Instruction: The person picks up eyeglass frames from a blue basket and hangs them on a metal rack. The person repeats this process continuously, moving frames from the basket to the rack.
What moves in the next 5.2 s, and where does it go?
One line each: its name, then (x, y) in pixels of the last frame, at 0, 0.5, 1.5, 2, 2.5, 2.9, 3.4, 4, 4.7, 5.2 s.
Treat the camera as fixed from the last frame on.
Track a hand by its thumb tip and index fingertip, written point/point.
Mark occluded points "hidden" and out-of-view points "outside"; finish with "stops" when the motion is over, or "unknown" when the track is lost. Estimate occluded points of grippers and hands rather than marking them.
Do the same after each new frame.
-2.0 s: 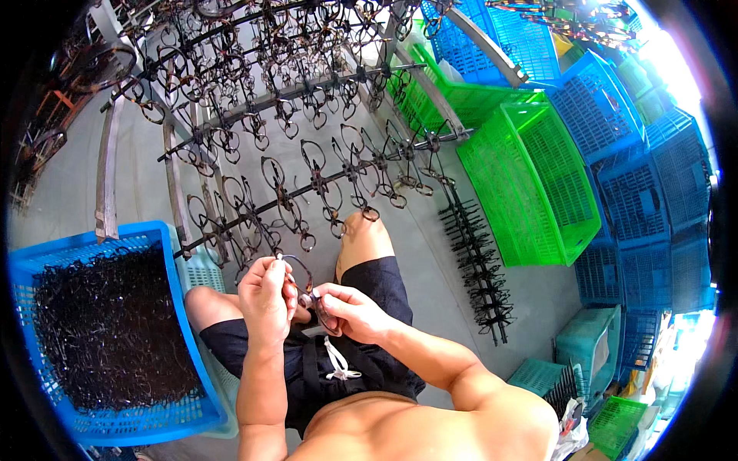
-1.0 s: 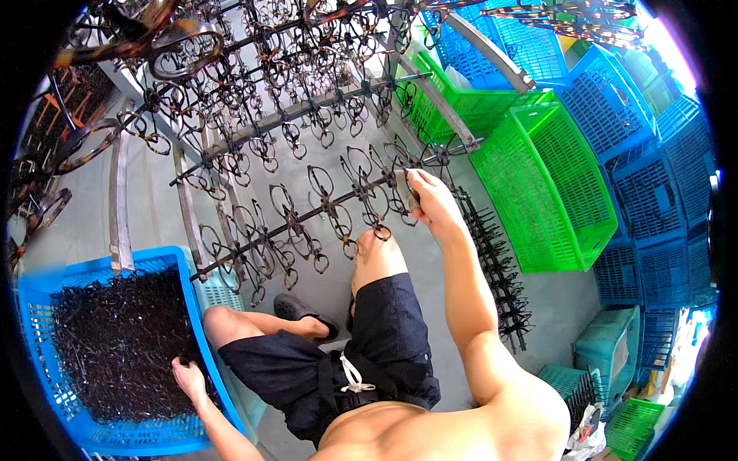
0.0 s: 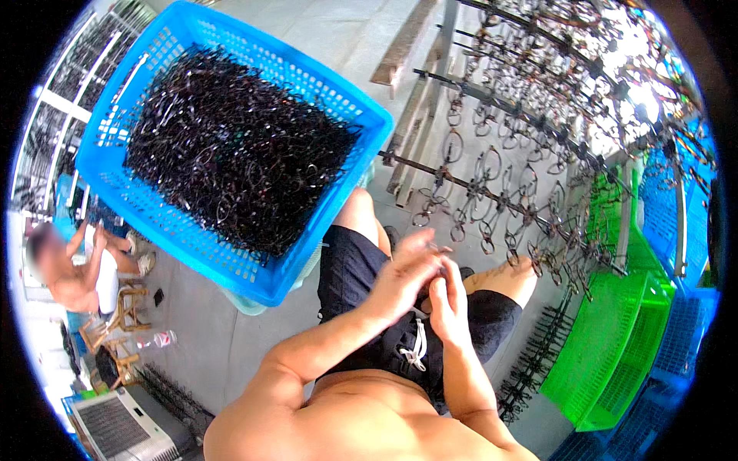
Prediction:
black rod with clips for eyeglass frames: (510, 205) (510, 205) (510, 205) (510, 205) (510, 205) (510, 205) (510, 205) (525, 216) (532, 214) (552, 206)
dark tortoiseshell eyeglass frame: (438, 260) (615, 272) (598, 259) (605, 261) (615, 264) (615, 264) (615, 264) hidden hidden hidden
dark tortoiseshell eyeglass frame: hidden hidden (287, 204) (469, 250) (631, 288) (621, 270) (622, 273) (617, 266) hidden hidden
dark tortoiseshell eyeglass frame: hidden hidden hidden hidden hidden hidden (299, 181) (401, 171) (414, 166) (397, 182)
left hand: (430, 260)/(441, 252) (282, 234)/(282, 225) (289, 212)/(283, 206) (436, 274)/(438, 261) (310, 179)/(303, 173) (295, 174)/(294, 181) (304, 183)/(302, 190) (410, 168)/(415, 170) (423, 152)/(421, 158) (491, 186)/(484, 180)
right hand: (436, 277)/(434, 257) (620, 286)/(617, 273) (610, 260)/(599, 259) (462, 280)/(453, 259) (632, 306)/(627, 296) (626, 275)/(619, 271) (629, 283)/(623, 273) (625, 268)/(614, 269) (622, 266)/(612, 264) (622, 243)/(606, 246)

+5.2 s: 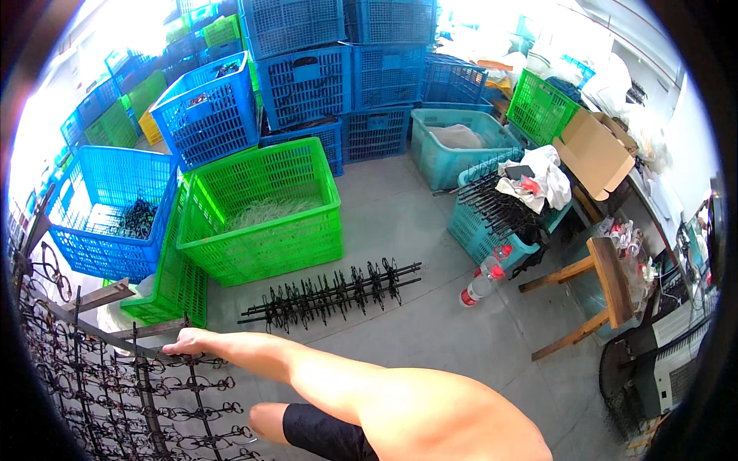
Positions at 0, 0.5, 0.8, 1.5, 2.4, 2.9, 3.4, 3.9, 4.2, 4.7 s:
black rod with clips for eyeglass frames: (205, 424) (227, 452) stops
right hand: (174, 348)/(191, 348) (232, 329)/(229, 327) (231, 368)/(221, 360) outside outside outside outside outside outside outside

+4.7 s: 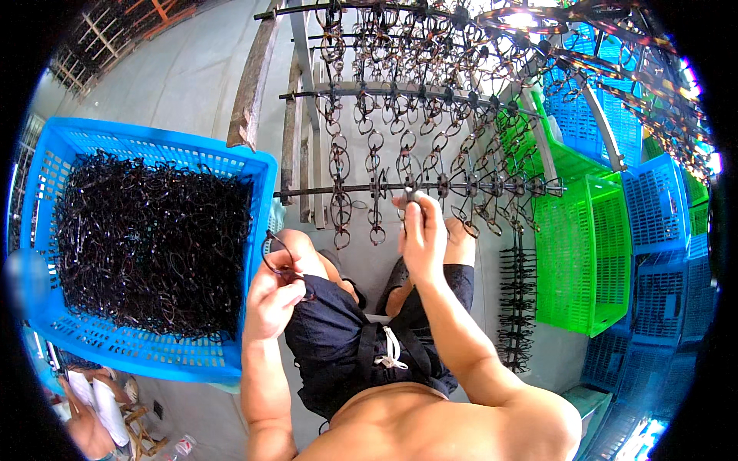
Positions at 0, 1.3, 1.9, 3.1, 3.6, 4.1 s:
dark tortoiseshell eyeglass frame: (288, 267) (340, 291) (432, 201) hidden (441, 207) (441, 207)
dark tortoiseshell eyeglass frame: hidden hidden (207, 226) (341, 262) (479, 200) (463, 202)
left hand: (294, 286)/(297, 257) (332, 290)/(333, 264) (215, 231)/(214, 227) (343, 267)/(353, 242) (226, 301)/(210, 286) (193, 292)/(185, 281)
right hand: (405, 208)/(402, 204) (358, 289)/(346, 254) (437, 188)/(438, 190) (348, 281)/(352, 253) (485, 200)/(485, 197) (468, 185)/(468, 185)

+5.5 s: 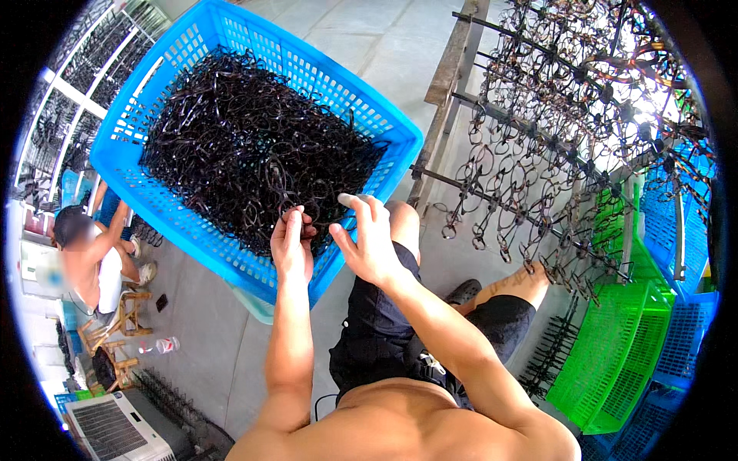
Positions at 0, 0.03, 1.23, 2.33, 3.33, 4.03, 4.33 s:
dark tortoiseshell eyeglass frame: (284, 194) (284, 193) (354, 210) (577, 266) hidden hidden hidden
dark tortoiseshell eyeglass frame: (302, 221) (303, 221) (309, 270) (470, 265) (477, 262) (456, 280) (478, 282)
dark tortoiseshell eyeglass frame: hidden hidden (309, 276) (459, 278) (451, 283) (457, 283) (459, 283)
left hand: (293, 212)/(301, 209) (296, 212)/(303, 208) (313, 222)/(326, 236) (463, 283)/(459, 286) (453, 266)/(453, 275) (456, 279)/(456, 272) (452, 273)/(452, 276)
right hand: (340, 226)/(349, 198) (338, 222)/(347, 194) (367, 213)/(358, 217) (567, 268)/(569, 266) (582, 246)/(596, 245) (602, 278)/(602, 272) (612, 266)/(611, 261)

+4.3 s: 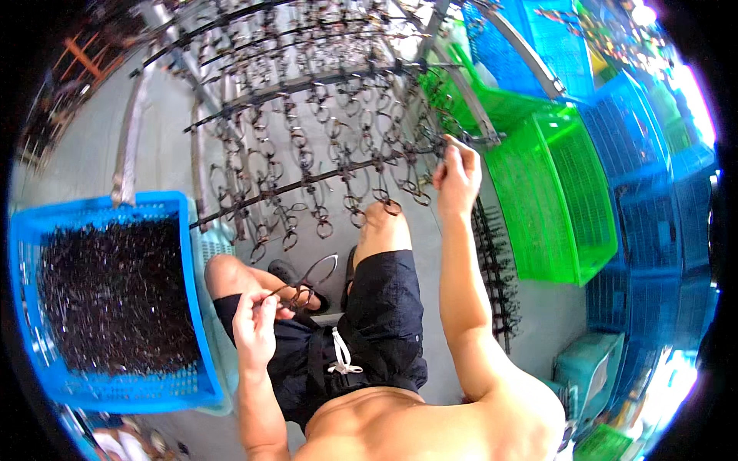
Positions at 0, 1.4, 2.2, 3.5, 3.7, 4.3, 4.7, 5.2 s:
dark tortoiseshell eyeglass frame: (302, 284) (364, 255) (468, 159) hidden hidden hidden hidden hidden
dark tortoiseshell eyeglass frame: (284, 300) (328, 264) (358, 240) (217, 205) (214, 211) (217, 210) hidden hidden
left hand: (268, 298)/(273, 298) (309, 253)/(318, 250) (325, 268)/(326, 255) (226, 222)/(204, 203) (211, 219)/(217, 214) (217, 216)/(222, 214) (215, 222)/(210, 207) (217, 219)/(216, 215)
right hand: (451, 146)/(448, 141) (403, 250)/(398, 221) (466, 152)/(466, 148) (483, 170)/(478, 166) (492, 145)/(489, 145) (488, 134)/(487, 137) (499, 135)/(501, 124) (492, 137)/(497, 132)

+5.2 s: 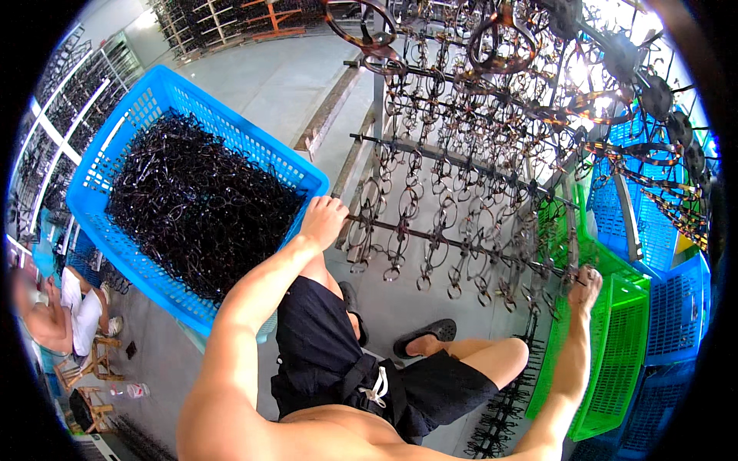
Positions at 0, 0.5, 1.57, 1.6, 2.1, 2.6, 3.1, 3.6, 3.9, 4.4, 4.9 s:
black rod with clips for eyeglass frames: (464, 245) (490, 312) (436, 241) (436, 240) (440, 238) (454, 232) (454, 216) (452, 217) (454, 218) (457, 228) (460, 225)
left hand: (343, 219)/(344, 215) (373, 261)/(377, 253) (289, 248)/(275, 238) (290, 248)/(275, 239) (284, 246)/(269, 228) (268, 264)/(248, 240) (261, 275)/(240, 255) (248, 273)/(229, 253) (249, 273)/(231, 252) (233, 280)/(220, 258) (205, 261)/(198, 241)
right hand: (576, 277)/(582, 274) (609, 364)/(615, 367) (500, 306)/(505, 308) (499, 303)/(505, 306) (500, 288)/(506, 289) (501, 258)/(503, 254) (501, 227)/(502, 225) (501, 227)/(501, 228) (499, 229)/(498, 230) (500, 244)/(501, 240) (501, 240)/(500, 243)

